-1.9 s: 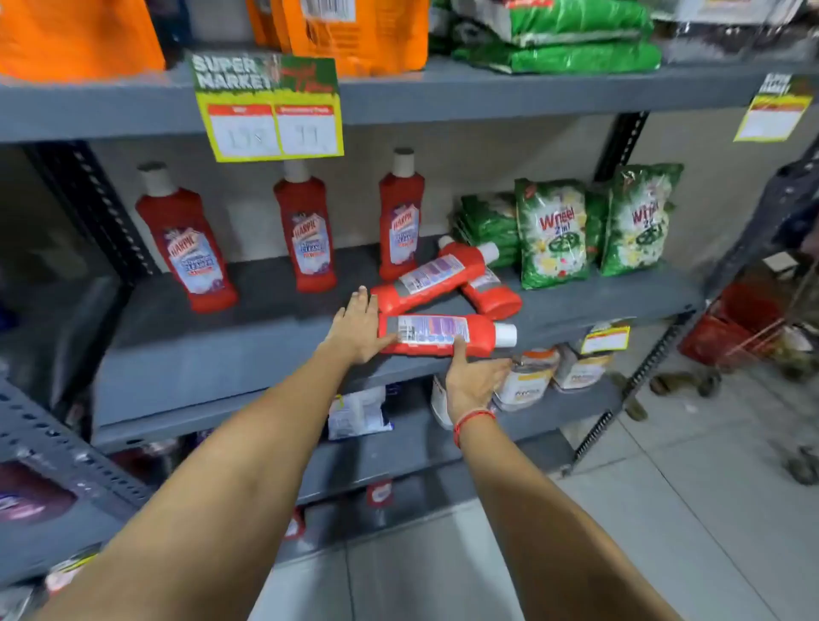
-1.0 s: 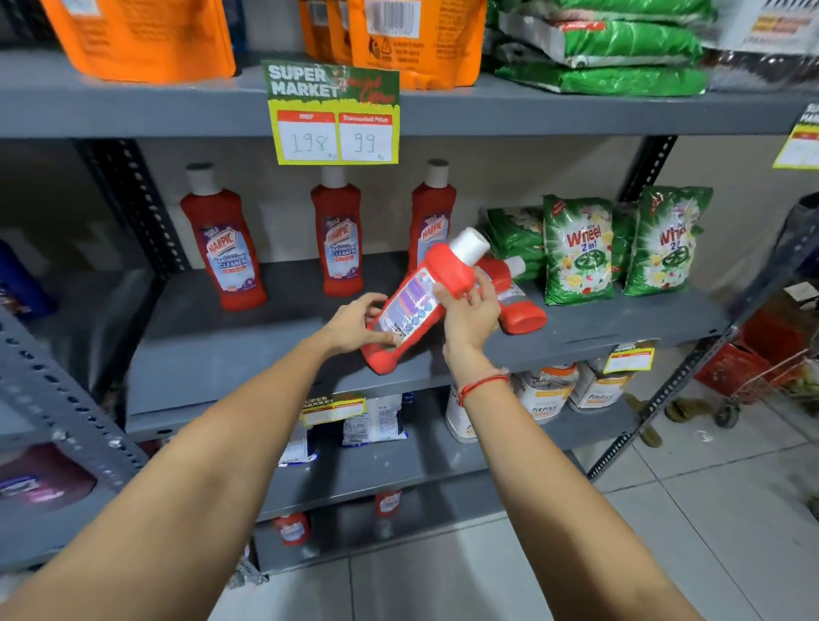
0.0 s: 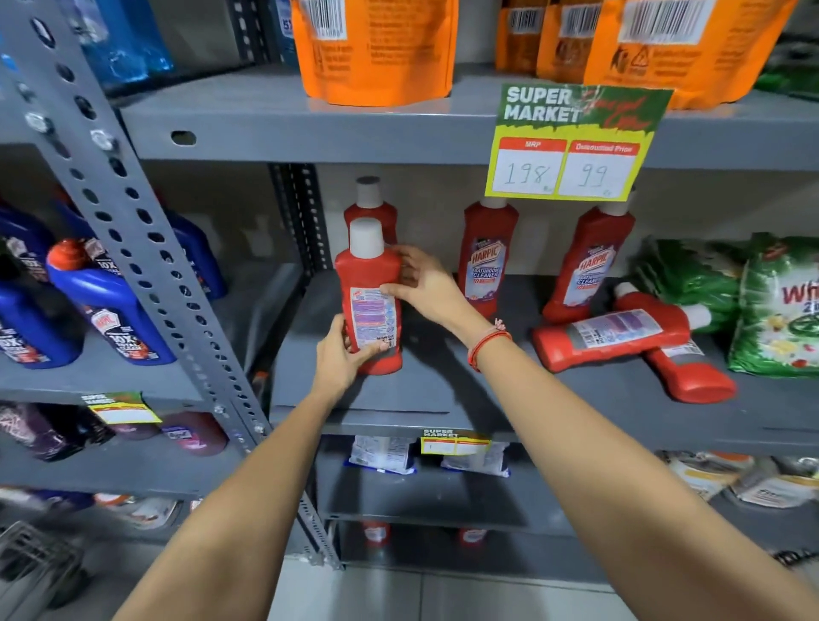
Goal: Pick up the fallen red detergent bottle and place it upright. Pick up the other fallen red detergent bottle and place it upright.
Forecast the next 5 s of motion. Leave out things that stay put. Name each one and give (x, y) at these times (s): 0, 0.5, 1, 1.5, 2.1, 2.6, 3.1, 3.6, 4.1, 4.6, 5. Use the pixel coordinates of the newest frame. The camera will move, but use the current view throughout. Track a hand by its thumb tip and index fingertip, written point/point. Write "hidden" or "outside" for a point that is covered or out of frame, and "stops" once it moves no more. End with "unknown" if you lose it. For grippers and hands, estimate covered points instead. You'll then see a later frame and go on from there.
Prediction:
red detergent bottle with white cap: (618, 332) (618, 332) (618, 332) (618, 332) (623, 332) (622, 324) (508, 300) (503, 297) (500, 305) (486, 303) (488, 303)
left hand: (387, 345)/(361, 321) (405, 343)/(372, 331) (381, 355)/(373, 330) (359, 350)/(357, 327) (508, 344)/(497, 334) (567, 349)/(555, 320) (501, 351)/(482, 328) (515, 360)/(488, 329) (495, 362)/(490, 338) (476, 357)/(473, 334) (506, 369)/(498, 358)
right hand: (381, 294)/(392, 256) (343, 290)/(375, 264) (368, 330)/(386, 287) (357, 317)/(389, 291) (599, 340)/(618, 359) (608, 321)/(615, 321) (506, 323)/(510, 292) (497, 307)/(508, 303) (495, 342)/(506, 306) (481, 339)/(500, 320) (612, 335)/(638, 323)

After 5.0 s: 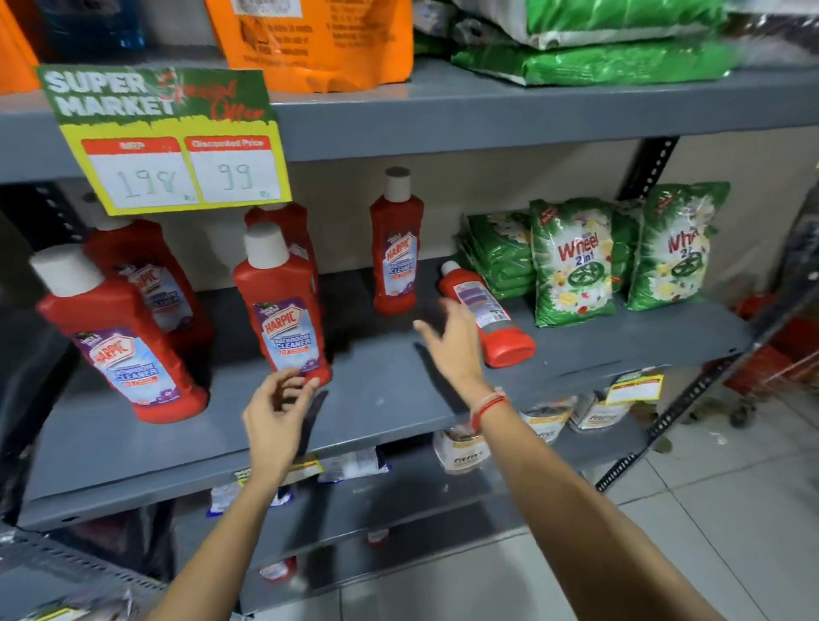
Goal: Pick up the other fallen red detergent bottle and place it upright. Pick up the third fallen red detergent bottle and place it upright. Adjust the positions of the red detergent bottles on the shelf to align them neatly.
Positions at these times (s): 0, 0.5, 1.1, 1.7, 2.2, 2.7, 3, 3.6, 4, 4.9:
red detergent bottle with white cap: (283, 315) (283, 315) (283, 315) (283, 315) (283, 315) (283, 315) (283, 315) (283, 315) (283, 315) (287, 333)
red detergent bottle with white cap: (484, 312) (479, 311) (453, 296) (426, 286) (427, 294) (424, 296) (423, 294) (439, 328) stops
left hand: (315, 382)/(305, 372) (453, 305)/(451, 312) (457, 304)/(443, 286) (409, 315)/(398, 302) (457, 363)/(416, 325) (428, 359)/(415, 327) (422, 357)/(408, 332) (436, 397)/(424, 367) (410, 403)/(387, 369) (285, 381)/(281, 365)
right hand: (417, 322)/(443, 304) (472, 341)/(515, 324) (429, 352)/(468, 322) (417, 330)/(443, 295) (426, 324)/(431, 322) (423, 351)/(426, 320) (421, 347)/(428, 319) (437, 386)/(443, 353) (439, 401)/(459, 375) (306, 380)/(318, 349)

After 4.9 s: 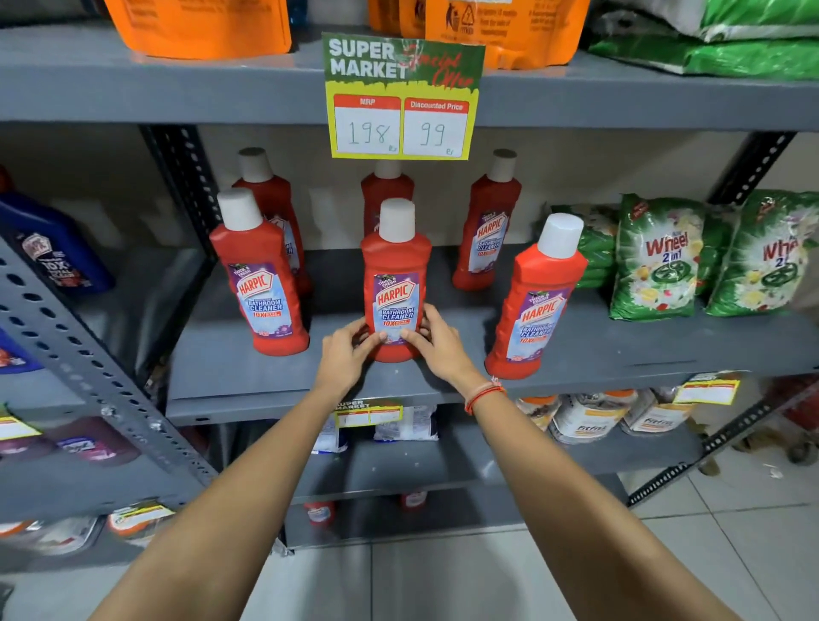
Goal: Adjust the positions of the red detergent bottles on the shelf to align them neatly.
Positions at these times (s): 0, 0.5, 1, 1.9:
red detergent bottle with white cap: (395, 288) (403, 312) stops
left hand: (385, 332)/(380, 319) (393, 358)/(384, 342) (290, 353)/(282, 341) (263, 337)/(257, 321)
right hand: (402, 334)/(412, 309) (408, 359)/(419, 330) (344, 365)/(347, 365) (270, 332)/(286, 313)

